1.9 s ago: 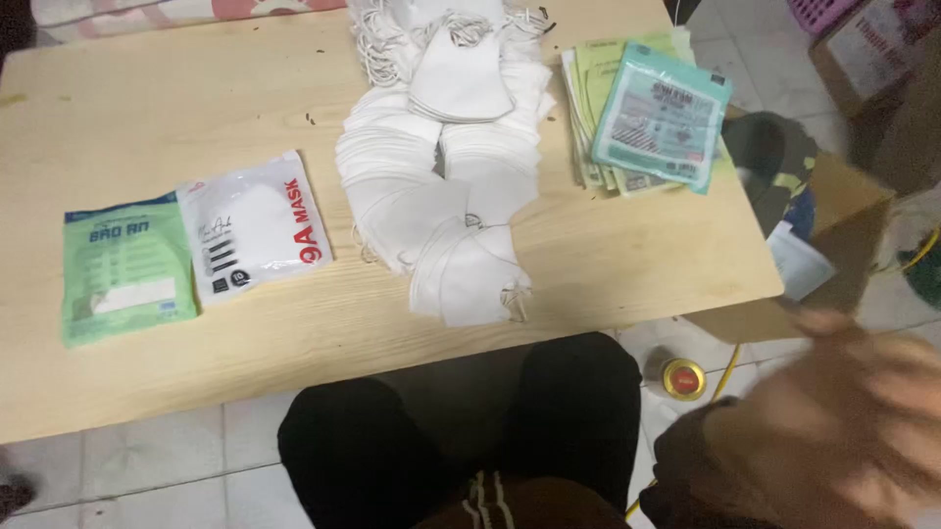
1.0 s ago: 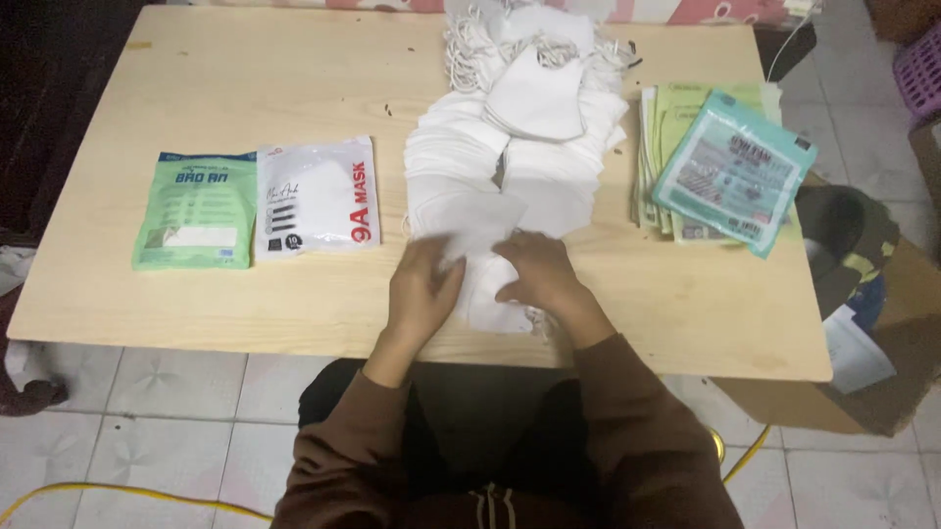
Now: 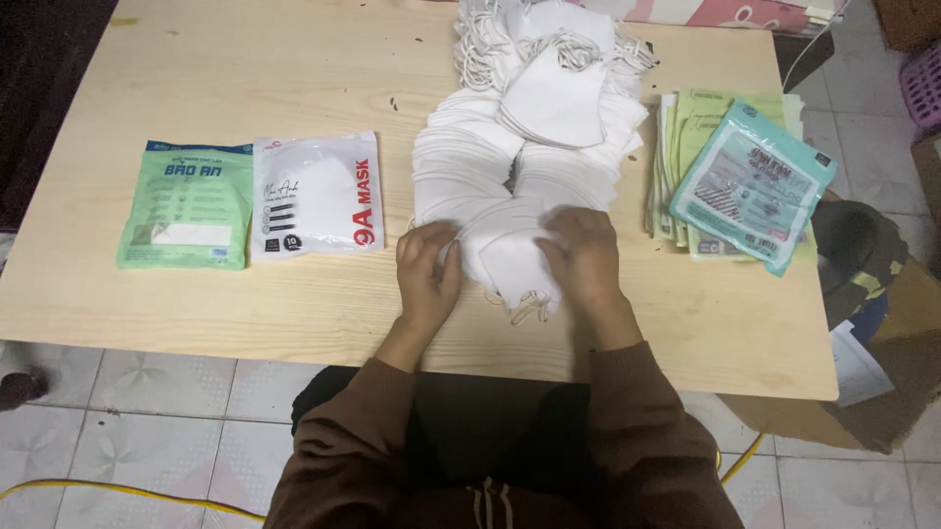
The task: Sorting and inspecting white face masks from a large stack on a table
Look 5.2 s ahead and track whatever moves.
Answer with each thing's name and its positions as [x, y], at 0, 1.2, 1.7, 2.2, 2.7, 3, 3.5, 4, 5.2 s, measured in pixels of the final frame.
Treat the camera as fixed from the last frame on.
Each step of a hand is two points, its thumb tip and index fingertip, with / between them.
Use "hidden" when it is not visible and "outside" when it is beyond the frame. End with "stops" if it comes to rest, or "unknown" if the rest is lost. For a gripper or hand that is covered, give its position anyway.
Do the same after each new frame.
stack of white face masks: [510, 260] [462, 248] [500, 293] [502, 294] [419, 244] [423, 243] [476, 295] [487, 304] [420, 258]
white face mask: hidden hidden hidden hidden [497, 278] [497, 273] [506, 335] hidden hidden
left hand: [455, 242]/[456, 235] [410, 229]/[420, 214] [467, 261]/[473, 253] [479, 268]/[490, 256] [370, 222]/[372, 216] [375, 223]/[378, 214] [465, 278]/[478, 267] [473, 275]/[491, 268] [376, 234]/[380, 221]
right hand: [540, 240]/[546, 226] [539, 253]/[539, 230] [519, 286]/[517, 273] [504, 277]/[504, 265] [515, 253]/[530, 226] [507, 261]/[523, 229] [496, 306]/[489, 294] [494, 285]/[498, 273] [491, 258]/[490, 228]

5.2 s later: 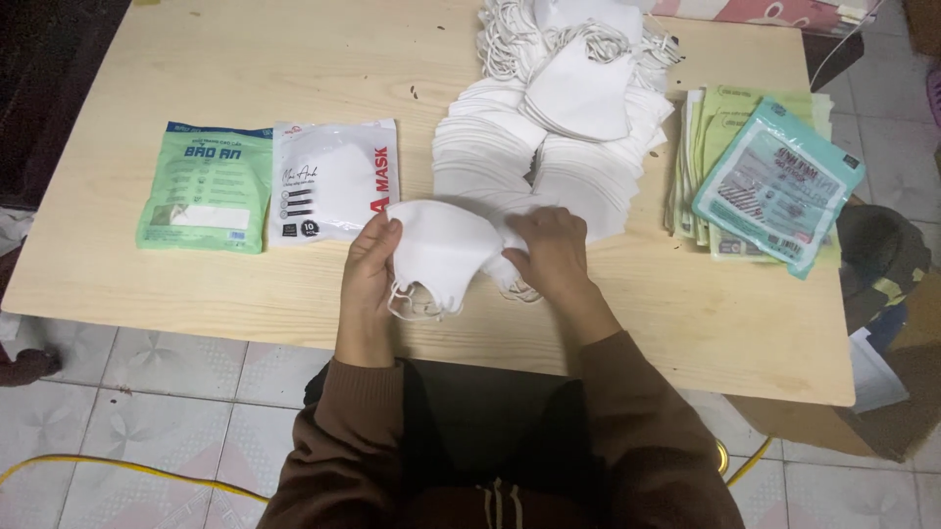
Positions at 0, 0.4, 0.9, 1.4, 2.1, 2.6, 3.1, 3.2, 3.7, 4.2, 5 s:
stack of white face masks: [440, 250] [440, 248] [472, 260] [506, 290] [405, 236] [467, 252] [499, 285] [498, 287] [391, 245] [428, 239] [497, 283]
white face mask: [512, 253] [511, 257] [551, 296] hidden hidden hidden hidden hidden hidden hidden hidden
left hand: [396, 223]/[401, 210] [393, 224]/[399, 213] [444, 245]/[454, 230] [482, 257]/[496, 243] [355, 220]/[362, 205] [434, 240]/[438, 216] [478, 260]/[492, 239] [484, 262]/[493, 240] [343, 224]/[352, 205] [381, 224]/[379, 202] [473, 256]/[482, 230]
right hand: [509, 252]/[510, 222] [516, 250]/[512, 223] [551, 268]/[548, 255] [509, 260]/[511, 255] [502, 251]/[506, 220] [527, 283]/[538, 256] [497, 273]/[510, 264] [493, 270]/[507, 262] [500, 247]/[492, 206] [560, 222]/[562, 217] [517, 248]/[517, 243]

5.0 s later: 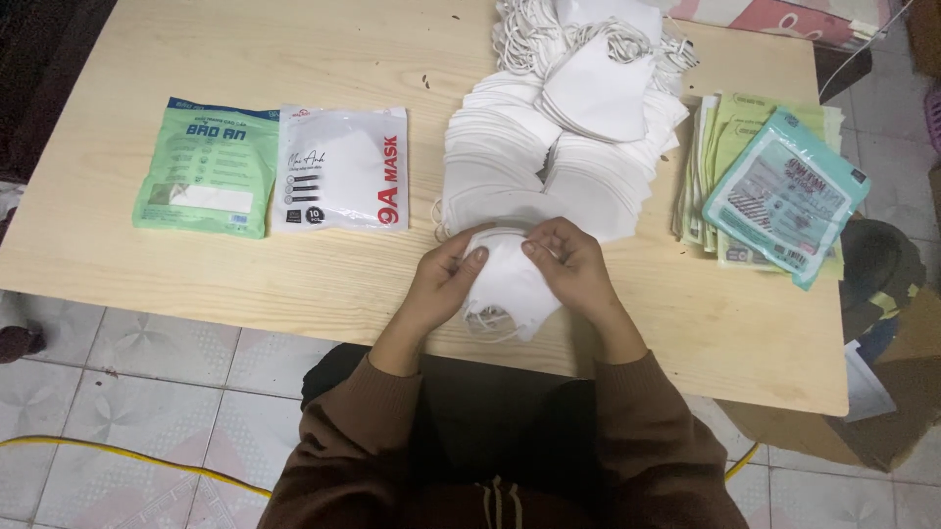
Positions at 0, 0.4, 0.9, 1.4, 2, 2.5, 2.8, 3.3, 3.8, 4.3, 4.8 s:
stack of white face masks: [507, 279] [432, 224] [440, 226] [464, 236] [439, 225] [421, 214] [416, 211] [473, 241] [491, 257] [492, 260] [503, 264]
white face mask: hidden hidden hidden hidden [517, 232] [509, 234] [552, 223] [612, 213] [638, 211] [538, 250] [515, 255]
left hand: [486, 251]/[496, 226] [383, 212]/[375, 186] [388, 214]/[391, 189] [433, 229]/[439, 213] [401, 211]/[407, 203] [370, 202]/[377, 195] [372, 205]/[378, 196] [428, 217]/[439, 210] [452, 225]/[465, 225] [455, 222]/[476, 229] [465, 227]/[479, 230]
right hand: [528, 245]/[529, 240] [519, 239]/[529, 208] [519, 247]/[526, 233] [568, 240]/[573, 227] [531, 225]/[542, 201] [530, 223]/[537, 208] [583, 214]/[590, 199] [654, 204]/[665, 195] [681, 202]/[688, 200] [561, 225]/[569, 209] [540, 234]/[545, 222]

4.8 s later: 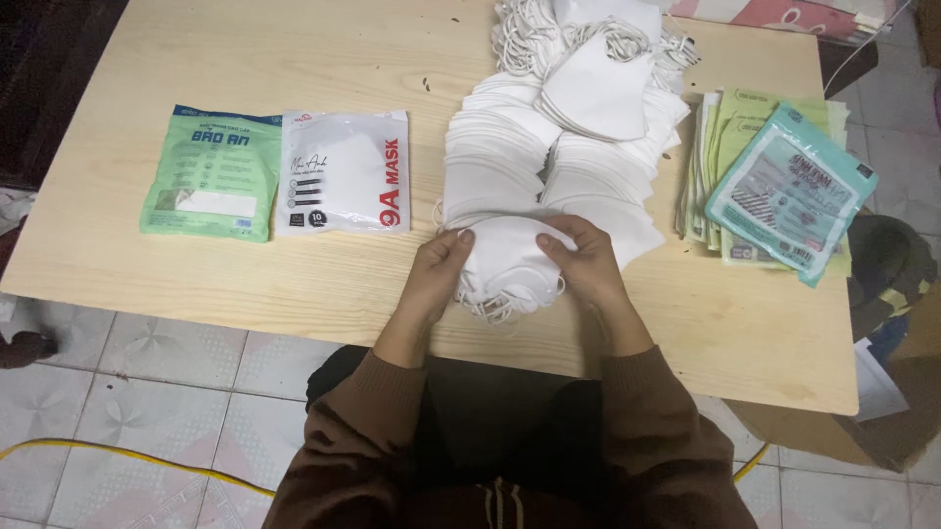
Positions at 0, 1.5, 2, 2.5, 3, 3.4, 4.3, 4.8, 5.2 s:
white face mask: [615, 228] [610, 204] [536, 262] [513, 258] [522, 254] [507, 257] hidden hidden hidden
left hand: [465, 228]/[479, 231] [471, 222]/[474, 209] [463, 223]/[474, 210] [461, 216]/[477, 208] [463, 220]/[476, 209] [475, 224]/[487, 210] [467, 237]/[488, 233] [474, 228]/[478, 221] [464, 222]/[469, 215]
right hand: [540, 234]/[545, 222] [650, 207]/[660, 202] [562, 238]/[565, 224] [542, 240]/[539, 234] [565, 224]/[568, 211] [541, 230]/[541, 219] [641, 200]/[651, 197] [523, 243]/[533, 230] [593, 210]/[610, 193]

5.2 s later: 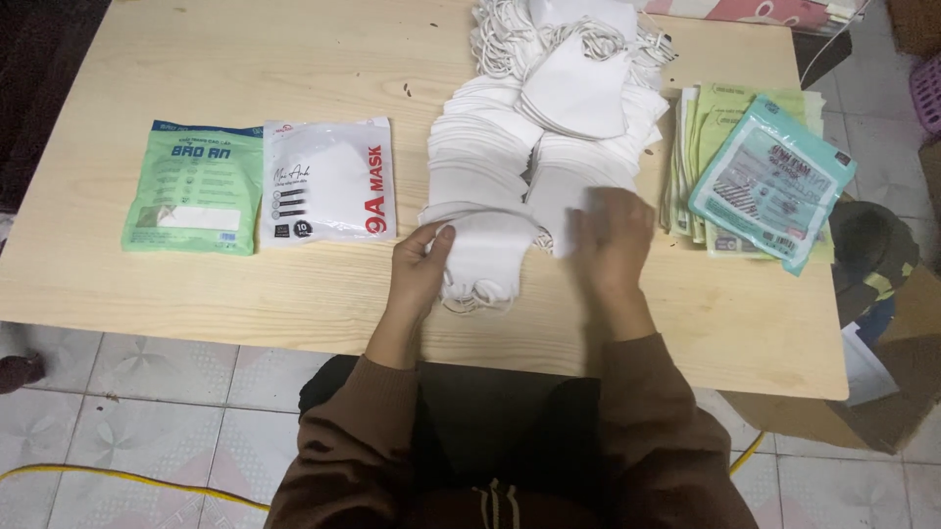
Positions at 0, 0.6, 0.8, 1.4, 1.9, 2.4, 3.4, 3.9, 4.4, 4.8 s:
left hand: [448, 227]/[453, 220] [456, 227]/[460, 220] [455, 227]/[458, 218] [442, 226]/[455, 217] [453, 230]/[473, 225] [452, 231]/[468, 222] [454, 235]/[459, 215] [455, 244]/[468, 233] [441, 222]/[463, 221] [441, 227]/[457, 229]
right hand: [575, 209]/[591, 192] [594, 212]/[602, 200] [594, 205]/[601, 205] [561, 222]/[572, 208] [535, 235]/[539, 223] [561, 224]/[563, 217] [592, 217]/[612, 193] [609, 206]/[628, 197] [526, 232]/[535, 217] [541, 225]/[550, 214]

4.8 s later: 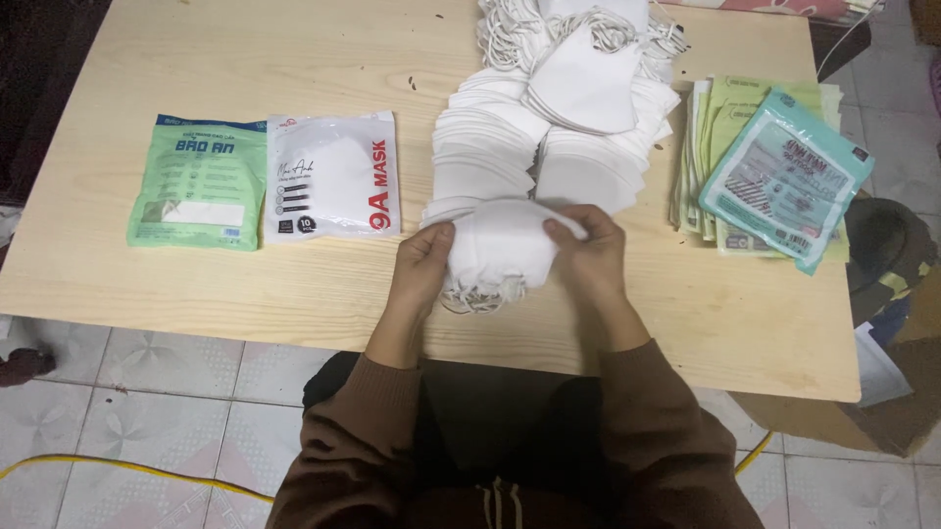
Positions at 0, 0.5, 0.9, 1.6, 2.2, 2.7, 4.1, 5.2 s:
left hand: [445, 225]/[461, 226] [442, 220]/[466, 230] [456, 229]/[468, 229] [451, 234]/[463, 223] [455, 232]/[459, 224] [455, 232]/[462, 222] [446, 226]/[463, 219] [340, 205]/[343, 191]
right hand: [546, 222]/[556, 212] [533, 232]/[540, 217] [531, 228]/[539, 217] [538, 227]/[541, 215] [594, 208]/[613, 182] [641, 194]/[651, 191] [571, 220]/[572, 211] [489, 265]/[509, 202]

